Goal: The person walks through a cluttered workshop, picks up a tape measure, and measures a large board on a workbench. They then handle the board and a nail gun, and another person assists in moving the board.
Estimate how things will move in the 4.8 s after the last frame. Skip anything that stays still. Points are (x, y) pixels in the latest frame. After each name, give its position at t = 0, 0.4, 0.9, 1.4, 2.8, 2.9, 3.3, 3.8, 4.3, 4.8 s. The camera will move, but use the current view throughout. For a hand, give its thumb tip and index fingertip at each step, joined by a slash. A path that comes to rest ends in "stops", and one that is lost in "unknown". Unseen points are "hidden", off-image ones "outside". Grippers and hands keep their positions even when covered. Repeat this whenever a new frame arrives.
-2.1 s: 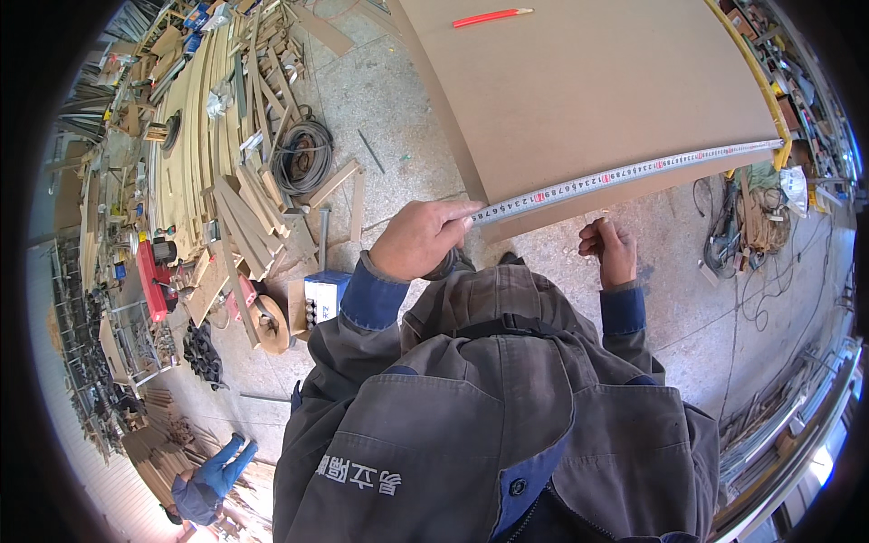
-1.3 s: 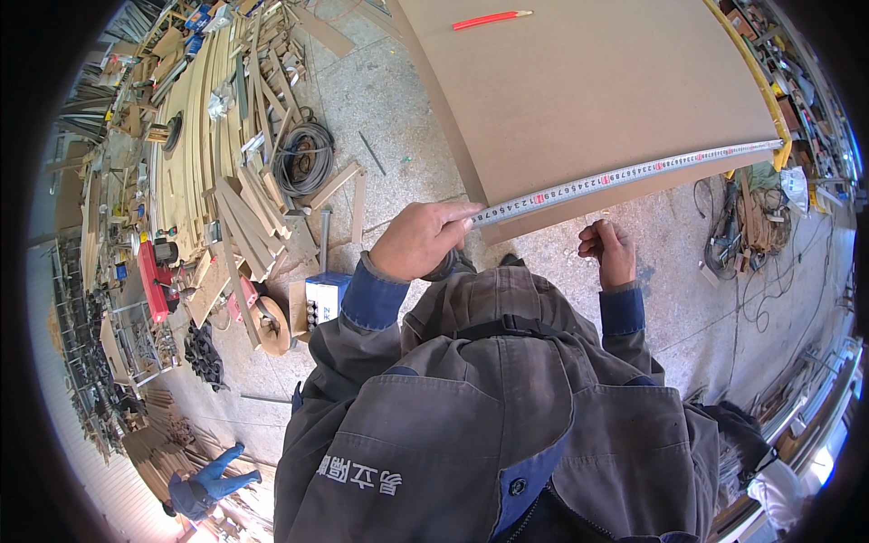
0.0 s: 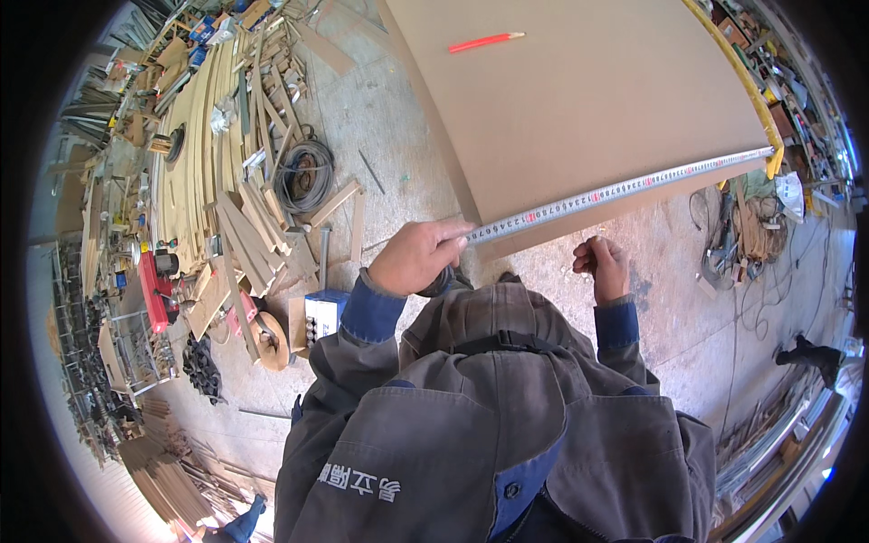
blue and yellow tape measure: (458, 244) (459, 244) (458, 299) (450, 315) (578, 144) (597, 106) (631, 26) stops
left hand: (460, 242)/(470, 230) (461, 243)/(468, 232) (477, 280)/(490, 270) (478, 285)/(486, 281) (447, 253)/(459, 247) (440, 260)/(451, 256) (384, 309)/(384, 293) outside/(171, 452) (168, 442)/(157, 359) (167, 467)/(180, 519)
right hand: (597, 237)/(582, 250) (599, 237)/(584, 250) (616, 230)/(599, 241) (606, 233)/(592, 245) (606, 183)/(608, 150) (618, 165)/(621, 139) (547, 165)/(536, 163) (585, 145)/(580, 136) (615, 137)/(614, 127) (610, 128)/(600, 132)

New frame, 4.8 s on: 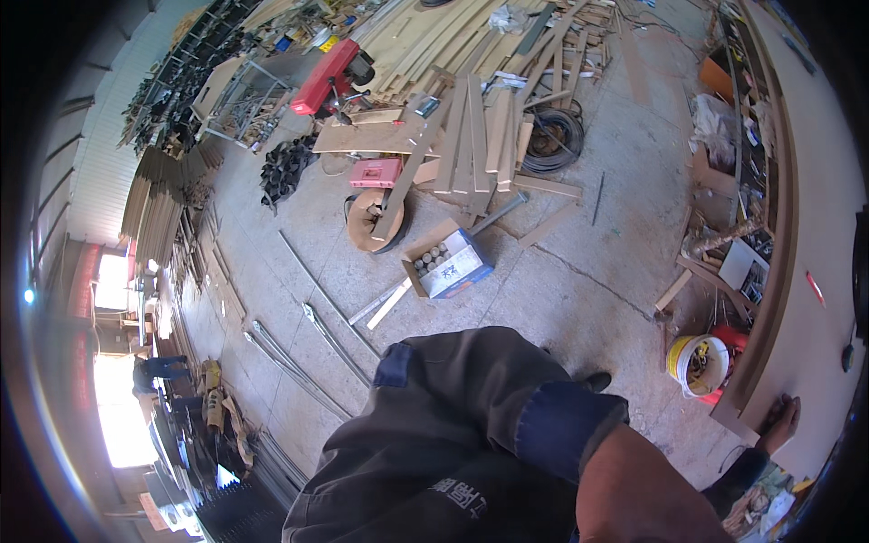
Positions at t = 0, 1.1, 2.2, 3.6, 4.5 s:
large brown MDF board: (821, 217) (821, 217) (821, 217) (819, 287) (818, 282)
right hand: (795, 400)/(788, 394) (787, 404)/(787, 396) (833, 359)/(838, 370) (734, 447)/(736, 430) (752, 443)/(746, 438)

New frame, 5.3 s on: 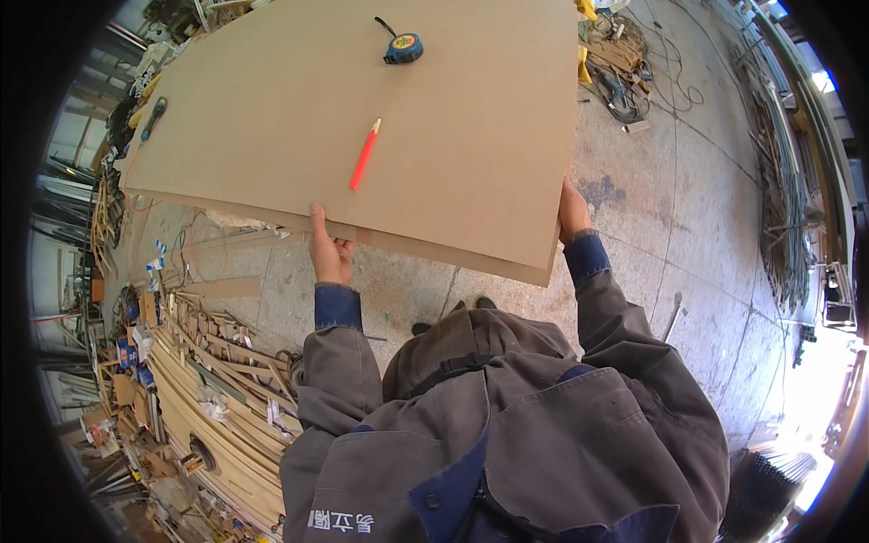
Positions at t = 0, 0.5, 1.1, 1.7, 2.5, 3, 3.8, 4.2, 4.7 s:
large brown MDF board: (360, 102) (358, 82) (337, 87) (339, 79) (359, 57) (385, 31) (393, 39) (401, 34) (381, 38)
long yellow wrapped beam: outside outside outside outside outside outside (408, 8) (413, 13) outside
left hand: (313, 209)/(331, 205) (319, 203)/(342, 205) (320, 198)/(334, 201) (295, 226)/(314, 221) (415, 178)/(403, 193) (556, 120)/(567, 119) (558, 115)/(535, 125) (553, 97)/(534, 111) (550, 109)/(534, 118)
right hand: (556, 174)/(543, 181) (558, 207)/(549, 216) (554, 217)/(549, 219) (624, 187)/(612, 196) (596, 10)/(589, 19) outside/(545, 12) (548, 13)/(542, 20) (548, 20)/(545, 27) (554, 44)/(549, 50)

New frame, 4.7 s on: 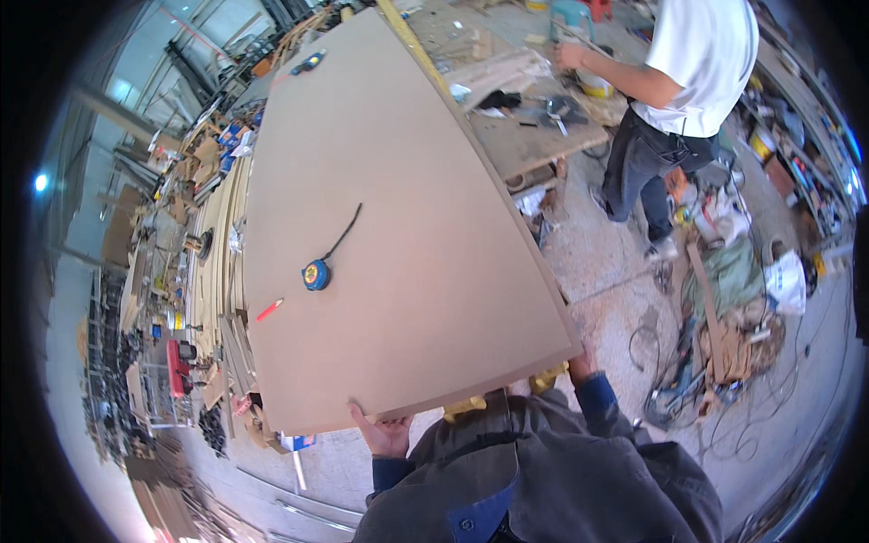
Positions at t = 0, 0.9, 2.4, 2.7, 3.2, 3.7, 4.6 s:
large brown MDF board: (373, 217) (479, 116) stops
long yellow wrapped beam: (428, 68) (361, 2) stops
left hand: (348, 405)/(381, 389) (375, 460)/(389, 453) (260, 347)/(267, 351) (246, 312)/(253, 316) (243, 256)/(248, 261) (257, 189)/(261, 194) (269, 84)/(273, 86)
right hand: (565, 343)/(557, 341) (546, 423)/(548, 420) (331, 355)/(340, 358) (348, 346)/(356, 349) (295, 227)/(297, 232) (285, 150)/(288, 151) (285, 115)/(287, 116)

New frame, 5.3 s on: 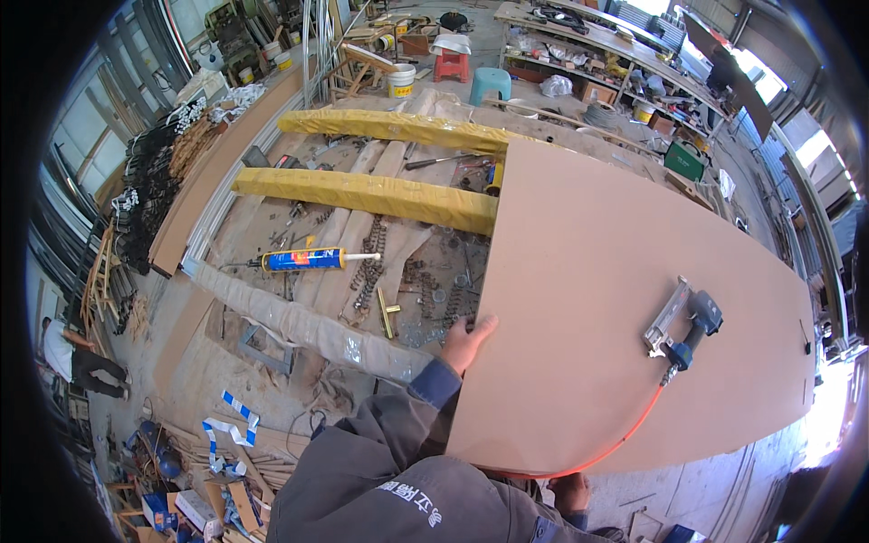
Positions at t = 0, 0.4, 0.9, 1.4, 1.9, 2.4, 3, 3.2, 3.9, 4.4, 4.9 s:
large brown MDF board: (652, 312) (637, 294) (633, 295) (630, 296) (626, 289) (633, 302) (650, 315) (654, 312) (638, 303) stops
blue nail gun with orange hose: (686, 326) (686, 326) (686, 326) (686, 326) (686, 326) (686, 326) (686, 326) (686, 326) (686, 326) (610, 323) (538, 349)
left hand: (491, 319)/(486, 321) (500, 282)/(493, 287) (489, 284)/(483, 289) (488, 272)/(488, 280) (402, 302)/(401, 302) (397, 316)/(399, 314) (467, 289)/(477, 293) (469, 289)/(478, 292) (465, 301)/(450, 283) (488, 355)/(479, 339) (507, 400)/(502, 375)
right hand: (562, 474)/(561, 470) (596, 449)/(573, 459) (573, 438)/(557, 452) (573, 430)/(555, 436) (577, 430)/(562, 430) (573, 430)/(558, 431) (616, 426)/(601, 421) (615, 426)/(600, 421) (650, 391)/(648, 390) (500, 402)/(508, 375) (503, 430)/(491, 418)

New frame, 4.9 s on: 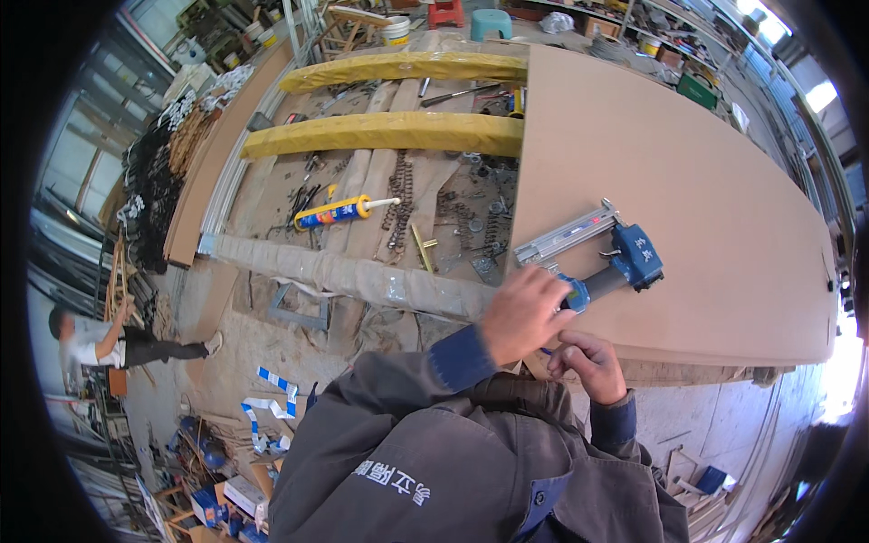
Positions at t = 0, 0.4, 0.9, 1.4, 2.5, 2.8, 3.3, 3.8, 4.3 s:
blue nail gun with orange hose: (597, 258) (585, 260) (356, 245) (339, 242) (339, 242) (339, 242) hidden hidden hidden
left hand: (570, 315)/(563, 288) (578, 311)/(581, 273) (371, 297)/(351, 274) (550, 325)/(549, 296) (678, 275)/(659, 243) (741, 291)/(738, 264) (800, 368)/(797, 365) (804, 342)/(803, 340) (802, 337)/(800, 338)
right hand: (567, 350)/(552, 339) (564, 365)/(554, 354) (553, 360)/(544, 352) (583, 390)/(576, 375) (612, 479)/(609, 474) (642, 472)/(639, 470) (722, 444)/(718, 442) (820, 360)/(820, 358) (823, 321)/(821, 320)

